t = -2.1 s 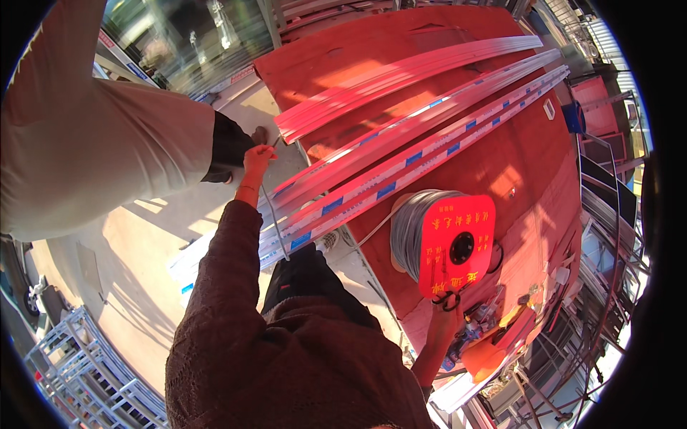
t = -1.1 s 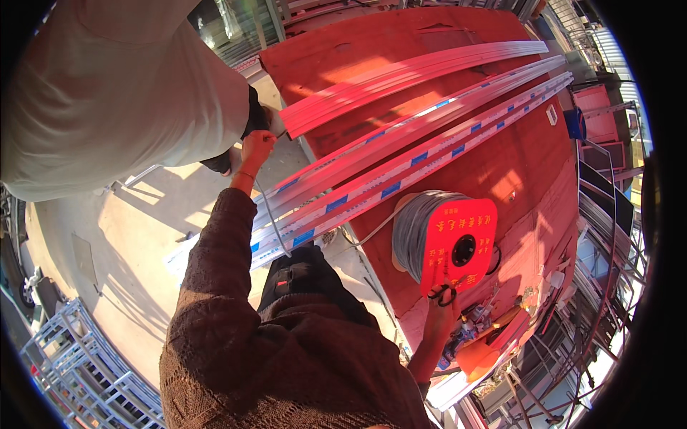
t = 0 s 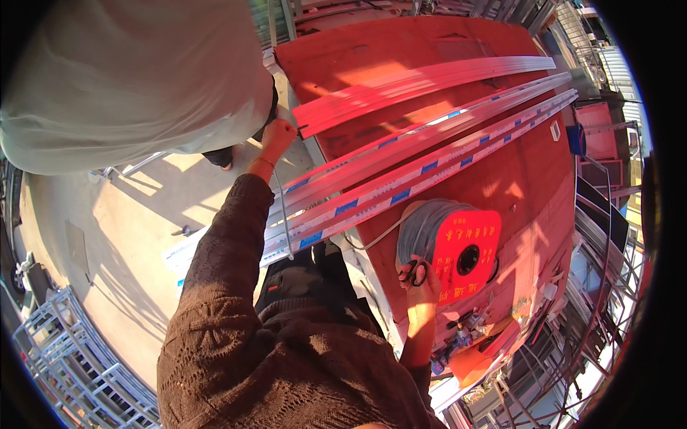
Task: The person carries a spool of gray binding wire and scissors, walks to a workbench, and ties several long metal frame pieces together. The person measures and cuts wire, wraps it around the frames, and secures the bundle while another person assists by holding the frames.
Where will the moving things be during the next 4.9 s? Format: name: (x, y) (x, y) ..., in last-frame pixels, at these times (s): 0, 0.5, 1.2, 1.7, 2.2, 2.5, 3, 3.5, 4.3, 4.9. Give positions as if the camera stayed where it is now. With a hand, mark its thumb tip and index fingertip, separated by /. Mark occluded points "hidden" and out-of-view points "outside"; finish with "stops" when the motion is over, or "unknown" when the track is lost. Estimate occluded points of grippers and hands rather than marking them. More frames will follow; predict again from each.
black-handled scissors: (413, 270) (330, 162) (334, 136) (342, 131) (376, 116) (407, 100) (339, 129) (419, 95) (364, 120) (368, 124)
gray wire strand: (284, 212) (276, 211) (273, 208) (286, 213) (198, 199) (222, 208) (231, 198) (252, 180) (252, 187) (242, 188)
left hand: (296, 129)/(293, 133) (276, 144)/(277, 151) (271, 157)/(277, 164) (291, 259)/(295, 270) (189, 244)/(202, 239) (204, 249)/(215, 251) (211, 242)/(221, 247) (215, 246)/(222, 249) (221, 240)/(230, 241) (228, 239)/(235, 240)
right hand: (422, 266)/(414, 257) (334, 151)/(325, 160) (335, 127)/(329, 135) (343, 121)/(339, 130) (377, 108)/(372, 113) (406, 90)/(403, 96) (342, 119)/(337, 126) (421, 87)/(418, 93) (369, 111)/(362, 118) (373, 115)/(362, 124)

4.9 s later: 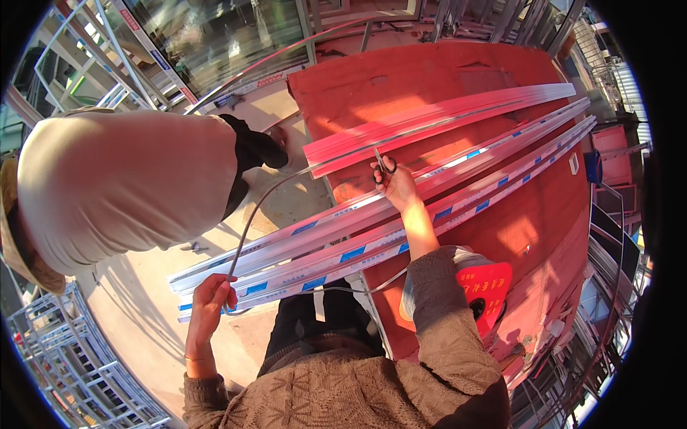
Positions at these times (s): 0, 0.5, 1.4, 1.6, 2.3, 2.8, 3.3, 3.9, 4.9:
black-handled scissors: (382, 165) (395, 157) (390, 159) (417, 147) (431, 223) (479, 218) (465, 369) (399, 295) (337, 182)
gray wire strand: (245, 232) (258, 233) (260, 227) (250, 223) (236, 230) (266, 228) (311, 316) (259, 207) (305, 280)
left hand: (228, 283)/(236, 283) (229, 280)/(237, 281) (231, 277)/(237, 277) (232, 277)/(238, 276) (222, 267)/(226, 257) (256, 264)/(264, 252) (262, 239)/(271, 232) (240, 230)/(238, 231) (321, 179)/(323, 169)
right hand: (388, 156)/(376, 164) (400, 146)/(391, 153) (395, 148)/(387, 156) (420, 136)/(413, 142) (427, 222)/(421, 217) (494, 219)/(483, 206) (470, 358)/(467, 357) (401, 288)/(390, 282) (342, 168)/(331, 177)

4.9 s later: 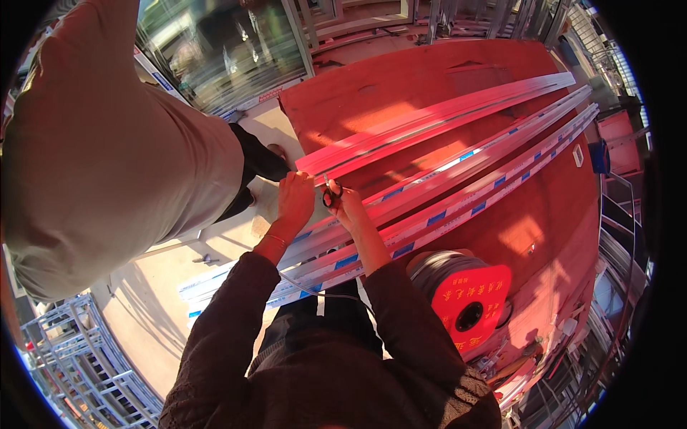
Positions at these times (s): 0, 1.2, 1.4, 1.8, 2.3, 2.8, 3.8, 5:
black-handled scissors: (330, 193) (454, 128) (455, 128) (456, 126) (352, 182) (311, 201) (312, 200) (334, 240)
gray wire strand: (301, 287) (272, 206) (270, 205) (265, 211) (298, 287) (248, 230) (249, 234) (254, 223)
left hand: (313, 191)/(314, 182) (328, 180)/(328, 165) (329, 180)/(327, 167) (324, 179)/(316, 167) (298, 184)/(298, 192) (303, 185)/(301, 195) (295, 186)/(297, 192) (298, 175)/(300, 177)
right hand: (333, 180)/(324, 189) (458, 125)/(453, 124) (458, 126)/(452, 125) (459, 126)/(455, 126) (351, 178)/(347, 186) (305, 196)/(309, 209) (304, 196)/(309, 206) (333, 231)/(326, 240)

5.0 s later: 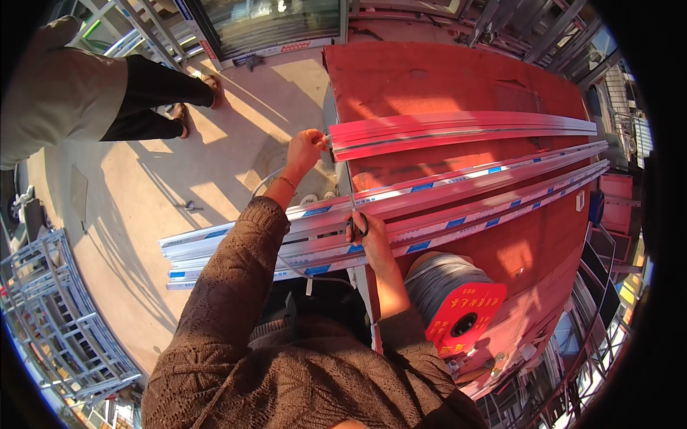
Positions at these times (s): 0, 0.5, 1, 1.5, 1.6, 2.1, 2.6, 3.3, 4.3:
black-handled scissors: (355, 222) (358, 223) (372, 228) (448, 284) (447, 299) (379, 298) (385, 285) (418, 375) (452, 385)
gray wire strand: (263, 182) (261, 177) (257, 167) (267, 245) (268, 244) (270, 244) (268, 196) (265, 184) (367, 191)
left hand: (324, 140)/(326, 142) (325, 138)/(325, 142) (319, 138)/(312, 132) (317, 135)/(313, 140) (321, 132)/(316, 137) (318, 135)/(312, 134) (355, 246)/(361, 242) (474, 270)/(484, 269) (370, 256)/(380, 248)
right hand: (358, 213)/(345, 219) (360, 213)/(349, 221) (375, 220)/(360, 226) (452, 283)/(438, 272) (447, 300)/(439, 285) (371, 298)/(382, 289) (380, 283)/(388, 276) (416, 371)/(427, 360) (453, 384)/(456, 374)

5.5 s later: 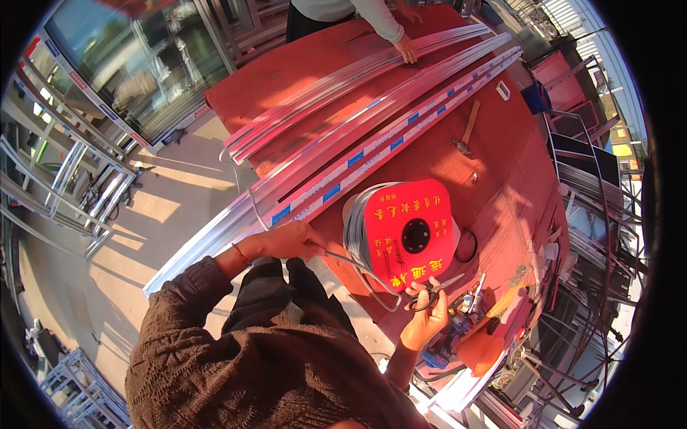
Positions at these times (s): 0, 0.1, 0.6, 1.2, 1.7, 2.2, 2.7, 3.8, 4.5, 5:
black-handled scissors: (428, 294) (409, 283) (270, 173) (231, 126) (280, 102) (255, 116) (249, 117) (259, 112) (305, 83) (276, 103)
gray wire strand: (338, 257) (291, 208) (171, 236) (233, 197) stops
left hand: (320, 251)/(321, 254) (236, 213)/(244, 217) (113, 275)/(113, 274) (188, 284)/(187, 280) (191, 273)/(191, 270) (203, 266)/(203, 263) (209, 259)/(209, 256) (213, 255)/(212, 253) (216, 249)/(217, 248) (218, 244)/(219, 243)
right hand: (425, 289)/(431, 278) (408, 275)/(412, 265) (274, 163)/(269, 174) (232, 117)/(228, 128) (282, 94)/(278, 99) (260, 106)/(255, 117) (250, 109)/(247, 117) (258, 105)/(255, 114) (307, 74)/(301, 83) (279, 95)/(274, 103)

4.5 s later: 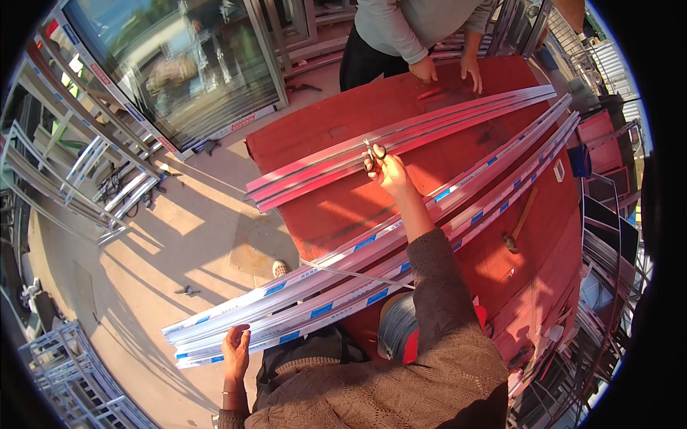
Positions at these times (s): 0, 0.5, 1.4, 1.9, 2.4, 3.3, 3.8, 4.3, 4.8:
black-handled scissors: (372, 156) (334, 175) (331, 176) (386, 154) (407, 146) (396, 188) (296, 225) (260, 212) (260, 208)
gray wire strand: (338, 270) (338, 270) (338, 270) (322, 270) (301, 282) (283, 298) (226, 266) (208, 279) (211, 287)
left hand: (248, 331)/(248, 327) (251, 328)/(251, 324) (275, 316)/(275, 310) (362, 289)/(364, 278) (339, 321)/(339, 319) (251, 298)/(252, 298) (254, 299)/(249, 299) (258, 311)/(249, 313) (259, 321)/(250, 323)
right hand: (377, 145)/(368, 155) (339, 166)/(332, 174) (333, 166)/(329, 177) (384, 144)/(378, 153) (406, 134)/(402, 143) (397, 177)/(388, 188) (293, 219)/(293, 230) (249, 204)/(257, 217) (245, 199)/(256, 210)

